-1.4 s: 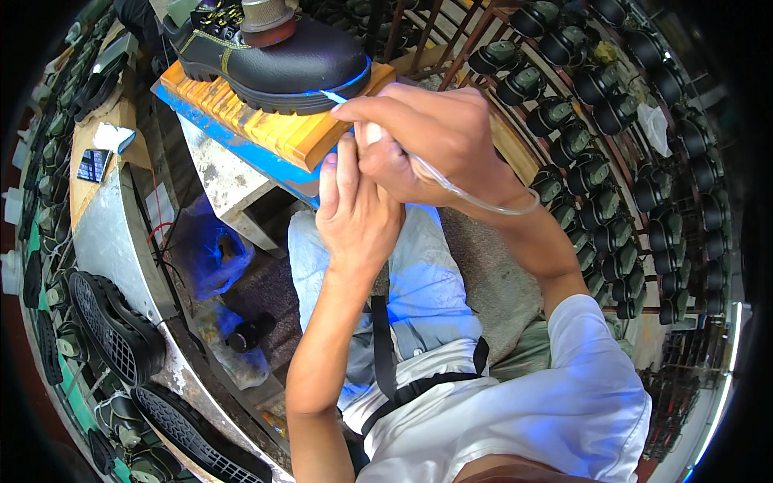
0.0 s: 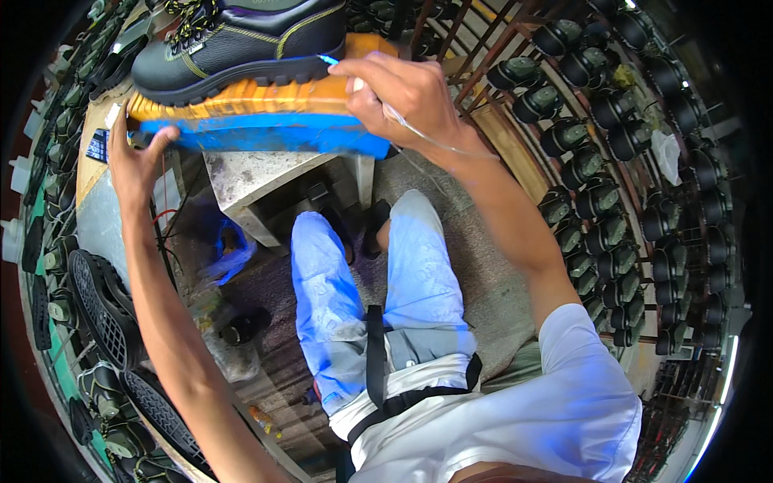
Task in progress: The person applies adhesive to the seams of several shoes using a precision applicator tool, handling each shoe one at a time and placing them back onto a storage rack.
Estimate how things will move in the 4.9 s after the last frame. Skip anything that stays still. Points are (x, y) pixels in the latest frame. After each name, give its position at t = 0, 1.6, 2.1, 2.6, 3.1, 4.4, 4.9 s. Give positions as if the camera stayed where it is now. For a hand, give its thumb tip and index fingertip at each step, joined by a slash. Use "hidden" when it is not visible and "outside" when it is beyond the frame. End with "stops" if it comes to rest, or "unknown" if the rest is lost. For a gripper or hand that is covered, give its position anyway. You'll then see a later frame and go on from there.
blue-tipped applicator pen with tube: (350, 76) (387, 56) (450, 58) (356, 39) (383, 9) hidden (676, 314)
black rubber sole: (242, 80) (271, 71) (261, 70) (283, 58) (323, 41) stops
black shoe upper on green last: (242, 42) (269, 33) (263, 23) (270, 18) outside (665, 228) (665, 228)
left hand: (172, 125)/(129, 106) (138, 145)/(151, 127) (143, 173)/(142, 155) (232, 64)/(191, 24) (287, 21)/outside (411, 98)/(422, 79) (434, 94)/(443, 78)
right hand: (356, 86)/(341, 69) (392, 64)/(380, 51) (440, 59)/(404, 32) (273, 98)/(323, 45) (304, 79)/(348, 5) (670, 264)/(685, 277) (663, 285)/(678, 295)

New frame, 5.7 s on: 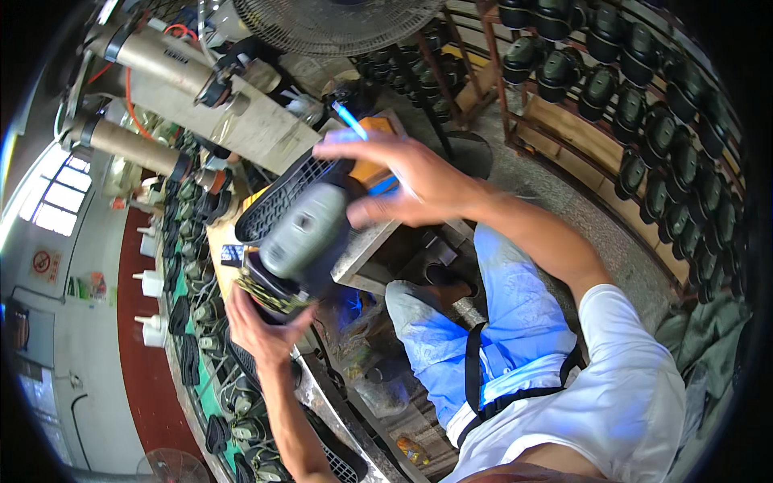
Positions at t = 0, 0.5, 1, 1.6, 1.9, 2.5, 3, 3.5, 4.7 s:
blue-tipped applicator pen with tube: (355, 124) (345, 118) (339, 118) (339, 117) (339, 116) (339, 115) (332, 117) (410, 170) (315, 241)
yellow and blue turntable block: (362, 163) (362, 163) (362, 163) (362, 163) (362, 163) (362, 163) (362, 163) (334, 247) (315, 263)
black rubber sole: (287, 193) (313, 197) (312, 200) (301, 206) (300, 203) (302, 206) (298, 206) (324, 251) (292, 253)
black shoe upper on green last: (296, 245) (285, 180) (288, 174) (285, 178) (285, 174) (286, 175) (281, 181) (298, 217) (279, 224)
left hand: (309, 302)/(237, 279) (271, 241)/(230, 202) (275, 242)/(233, 200) (247, 239)/(233, 207) (253, 236)/(235, 205) (249, 237)/(232, 207) (250, 242)/(230, 216) (334, 267)/(288, 261) (281, 303)/(272, 288)
right hand: (357, 223)/(330, 153) (346, 172)/(331, 133) (342, 172)/(327, 140) (344, 167)/(331, 135) (340, 160)/(330, 131) (333, 153)/(329, 139) (328, 146)/(321, 131) (419, 176)/(397, 171) (318, 243)/(309, 241)

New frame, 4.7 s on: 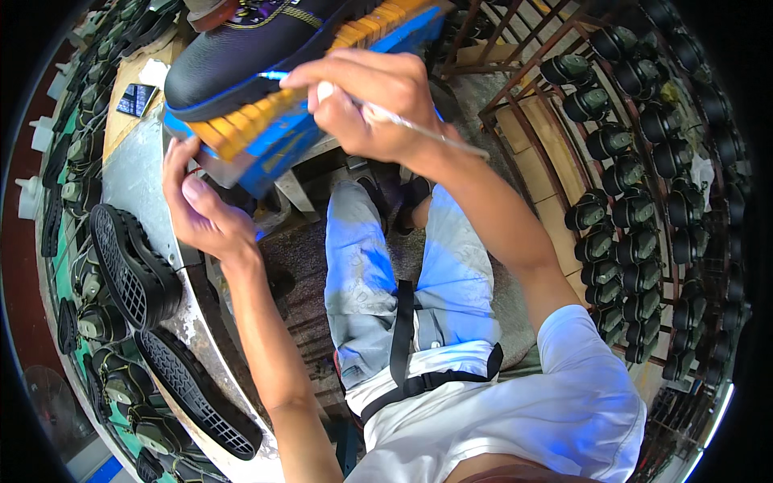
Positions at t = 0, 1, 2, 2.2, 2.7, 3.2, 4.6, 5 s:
blue-tipped applicator pen with tube: (312, 87) (393, 79) (415, 31) (454, 33) (557, 48) (403, 22) (615, 271) hidden
yellow and blue turntable block: (290, 121) (335, 105) (325, 78) (325, 76) (317, 79) (339, 65) stops
black rubber sole: (256, 92) (325, 68) (323, 26) (328, 27) (317, 39) hidden (605, 74) (605, 74)
black shoe upper on green last: (254, 46) (321, 15) outside outside (294, 10) (312, 1) (574, 274) (692, 330)
left hand: (195, 170)/(190, 141) (326, 169)/(324, 152) (167, 117)/(185, 95) (166, 102)/(185, 84) (173, 100)/(175, 84) (267, 91)/(240, 68) (546, 181)/(560, 135) (460, 76)/(461, 49)
right hand: (316, 92)/(301, 83) (404, 91)/(379, 68) (417, 40)/(405, 23) (456, 44)/(444, 28) (558, 51)/(537, 32) (335, 79)/(380, 25) (596, 280)/(593, 267) (690, 330)/(697, 342)

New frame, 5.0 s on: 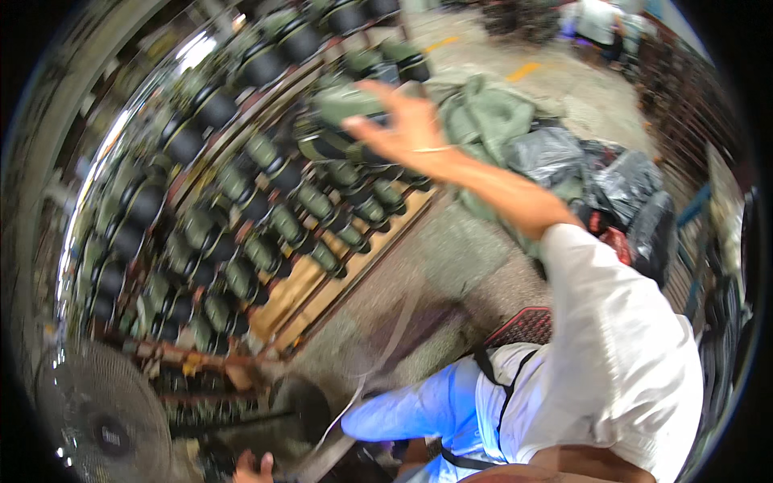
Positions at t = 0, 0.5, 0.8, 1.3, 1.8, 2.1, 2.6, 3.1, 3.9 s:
black shoe upper on green last: (344, 121) (304, 128) (304, 128) (304, 128) (304, 128) hidden hidden hidden hidden
black shoe upper on green last: (363, 72) (363, 72) (356, 74) (383, 82) (382, 309) outside outside outside outside
left hand: (266, 465)/(245, 460) (262, 463)/(248, 460) (263, 461)/(248, 460) (260, 457)/(246, 453) (361, 422)/(297, 398) outside unknown
right hand: (345, 128)/(355, 91) (334, 93)/(335, 70) (353, 74)/(367, 58) (383, 79)/(404, 72) (414, 283)/(404, 257) outside outside outside outside

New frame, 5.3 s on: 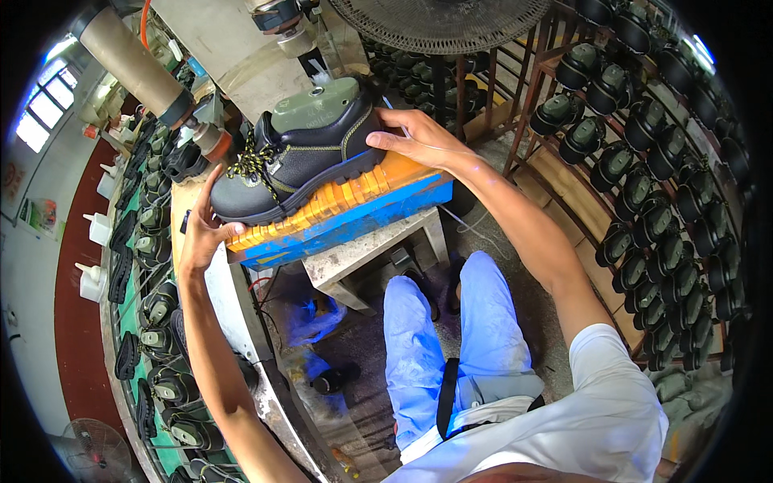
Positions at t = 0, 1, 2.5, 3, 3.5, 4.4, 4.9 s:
blue-tipped applicator pen with tube: (389, 104) (454, 187) (327, 207) (349, 180) (391, 206) (358, 184) (437, 160)
yellow and blue turntable block: (344, 211) (372, 237) (330, 221) (326, 212) (344, 208) (343, 209) (344, 200)
black rubber sole: (308, 193) (354, 250) (299, 207) (301, 194) (320, 181) (323, 170) (332, 169)
black shoe upper on green last: (300, 151) (325, 198) (292, 168) (290, 160) (313, 141) stops
left hand: (248, 232)/(219, 167) (369, 287)/(338, 268) (268, 252)/(229, 246) (286, 249)/(225, 236) (278, 220)/(246, 207) (237, 253)/(240, 235) (226, 222)/(228, 209)
right hand: (367, 142)/(359, 124) (467, 188)/(445, 185) (327, 212)/(314, 206) (348, 186)/(336, 178) (392, 218)/(381, 202) (367, 188)/(350, 179) (443, 162)/(436, 153)

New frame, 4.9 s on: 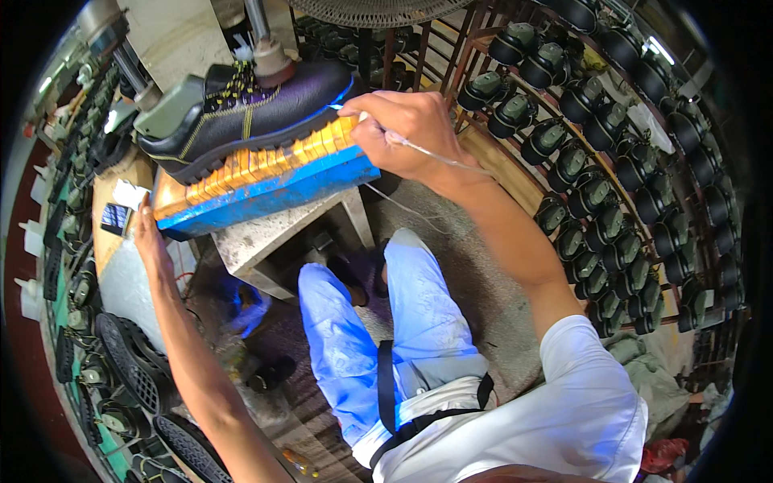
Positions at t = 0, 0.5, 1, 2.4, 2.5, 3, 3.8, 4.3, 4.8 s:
blue-tipped applicator pen with tube: (358, 116) (334, 132) (302, 81) hidden hidden hidden (680, 342) (399, 122) (334, 86)
yellow and blue turntable block: (266, 179) (268, 160) (269, 170) stops
black rubber sole: (254, 145) (250, 138) (235, 152) hidden hidden hidden hidden (333, 85) (255, 121)
black shoe upper on green last: (242, 115) (213, 118) (213, 116) (689, 306) (689, 295) (696, 294) (696, 294) hidden hidden
black shoe upper on green last: hidden hidden hidden (734, 268) (734, 268) (733, 264) (649, 333) (260, 261) (173, 141)
left hand: (146, 205)/(149, 192) (213, 272)/(202, 254) (217, 130)/(186, 98) (404, 140)/(392, 117) (404, 139)/(393, 116) (390, 138)/(381, 119) (544, 301)/(571, 233) (246, 316)/(161, 248) (152, 218)/(112, 163)
right hand: (363, 118)/(356, 109) (322, 166)/(304, 147) (263, 148)/(281, 102) (691, 310)/(698, 320) (692, 288)/(699, 296) unknown

